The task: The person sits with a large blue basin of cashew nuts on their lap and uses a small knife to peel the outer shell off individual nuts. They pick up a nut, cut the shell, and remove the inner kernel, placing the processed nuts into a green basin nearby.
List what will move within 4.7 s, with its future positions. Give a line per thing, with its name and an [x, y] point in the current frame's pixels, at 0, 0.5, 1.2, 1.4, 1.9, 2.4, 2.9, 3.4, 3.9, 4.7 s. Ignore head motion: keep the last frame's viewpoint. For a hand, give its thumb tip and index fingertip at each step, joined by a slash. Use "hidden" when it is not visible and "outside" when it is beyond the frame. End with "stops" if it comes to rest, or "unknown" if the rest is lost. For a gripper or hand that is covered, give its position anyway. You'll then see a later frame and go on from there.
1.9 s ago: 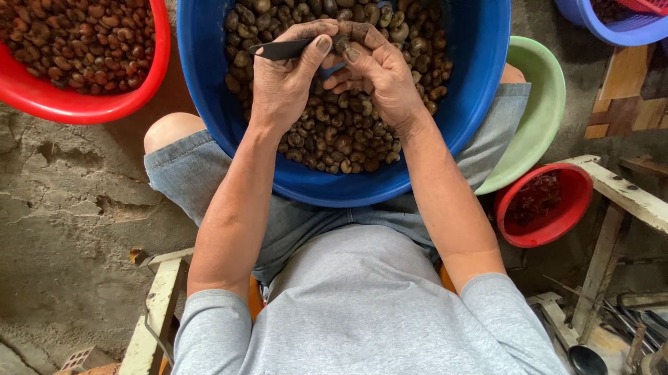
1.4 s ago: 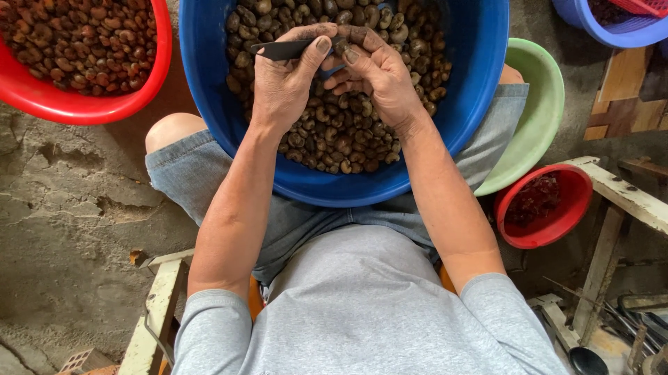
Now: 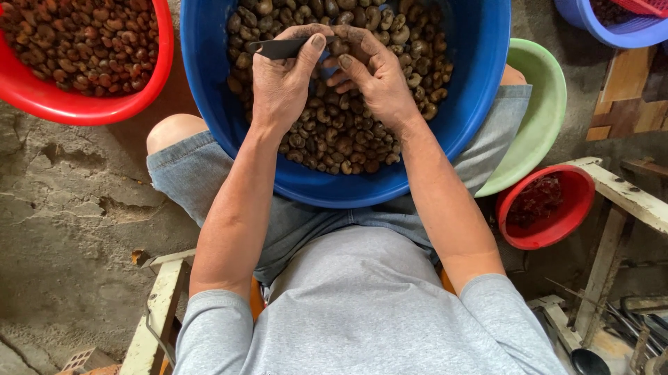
small black-handled knife: [287, 48] [290, 50] [293, 50] [294, 51] [298, 54] stops
left hand: [321, 41]/[330, 32] [324, 45]/[331, 32] [327, 46]/[333, 34] [328, 48]/[334, 36] stops

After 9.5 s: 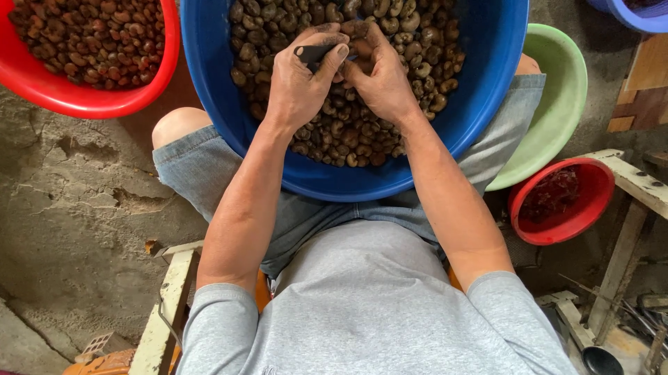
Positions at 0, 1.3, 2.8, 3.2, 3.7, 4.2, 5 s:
small black-handled knife: [316, 52] [315, 53] [312, 52] [311, 53] [309, 52] [309, 50] [301, 50]
left hand: [346, 52]/[345, 39] [345, 51]/[345, 39] [341, 52]/[343, 44] [340, 51]/[344, 42] [339, 51]/[343, 43] [339, 48]/[342, 40] [331, 46]/[338, 40]

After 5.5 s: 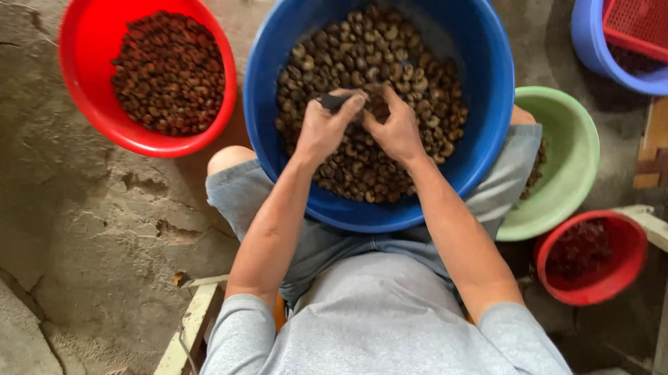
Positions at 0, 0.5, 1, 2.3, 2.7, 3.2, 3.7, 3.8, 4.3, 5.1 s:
small black-handled knife: [335, 102] [340, 107] [340, 107] [305, 90] [299, 92] [301, 91] [330, 97] [325, 96] [333, 100] [344, 105]
brown cashew nut: [367, 105] [374, 107] [373, 109] [548, 164] hidden hidden hidden hidden hidden hidden
left hand: [358, 99]/[363, 99] [359, 100]/[366, 95] [355, 99]/[363, 93] [331, 87]/[336, 74] [326, 86]/[332, 74] [325, 77]/[333, 71] [352, 90]/[362, 79] [352, 91]/[361, 80] [355, 93]/[365, 82] [365, 96]/[371, 85]
right hand: [363, 109]/[375, 88] [366, 110]/[364, 102] [363, 115]/[364, 105] [547, 161]/[554, 153] [538, 117]/[546, 101] [368, 124]/[371, 102] [378, 94]/[378, 86] [377, 95]/[378, 87] [377, 97]/[378, 82] [373, 95]/[373, 85]

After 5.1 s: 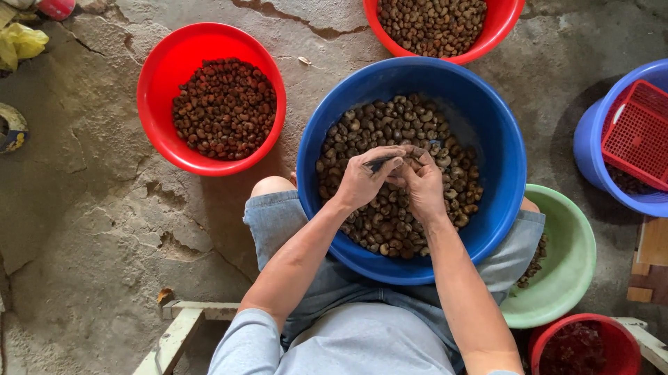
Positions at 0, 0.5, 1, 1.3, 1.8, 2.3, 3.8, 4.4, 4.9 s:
small black-handled knife: [380, 162] [376, 158] [374, 156] [376, 160] [356, 151] [343, 148] [386, 156] [371, 151] [374, 156]
brown cashew nut: [409, 162] [409, 160] [405, 157] [406, 161] [571, 202] hidden hidden hidden hidden
left hand: [401, 160]/[407, 152] [400, 160]/[404, 152] [394, 156]/[402, 150] [396, 158]/[403, 152] [380, 150]/[384, 144] [365, 142]/[368, 135] [399, 164]/[404, 155] [391, 157]/[402, 161] [394, 161]/[399, 152]
right hand: [401, 159]/[401, 151] [401, 161]/[410, 151] [404, 162]/[406, 149] [402, 163]/[404, 151] [555, 203]/[579, 195] [414, 193]/[413, 179] [406, 162]/[403, 157] [395, 168]/[400, 155] [391, 167]/[396, 153]

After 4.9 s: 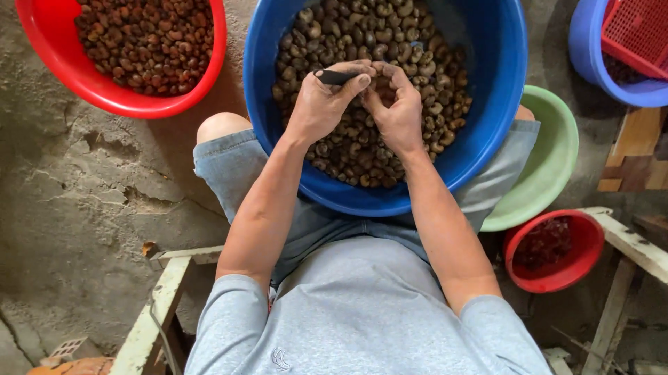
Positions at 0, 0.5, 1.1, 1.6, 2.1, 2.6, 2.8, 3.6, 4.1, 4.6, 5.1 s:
small black-handled knife: [338, 77] [329, 80] [334, 81] [322, 74] [302, 67] [282, 70] [290, 72] [306, 119] [304, 118] [304, 118] [309, 118]
brown cashew nut: [371, 82] [370, 86] [369, 83] [548, 96] hidden hidden hidden hidden hidden hidden hidden
left hand: [365, 80]/[370, 66] [364, 81]/[368, 69] [363, 84]/[368, 70] [354, 73]/[357, 60] [329, 60]/[334, 45] [307, 58]/[312, 43] [316, 67]/[319, 58] [330, 113]/[335, 109] [323, 110]/[329, 102] [322, 110]/[330, 102] [329, 111]/[340, 103]
right hand: [364, 88]/[369, 67] [362, 92]/[370, 70] [376, 88]/[361, 81] [532, 102]/[547, 80] [554, 138]/[576, 118] [315, 100]/[309, 63] [330, 120]/[321, 87] [376, 124]/[369, 119] [358, 143]/[356, 124] [351, 141]/[347, 127] [358, 126]/[358, 107]

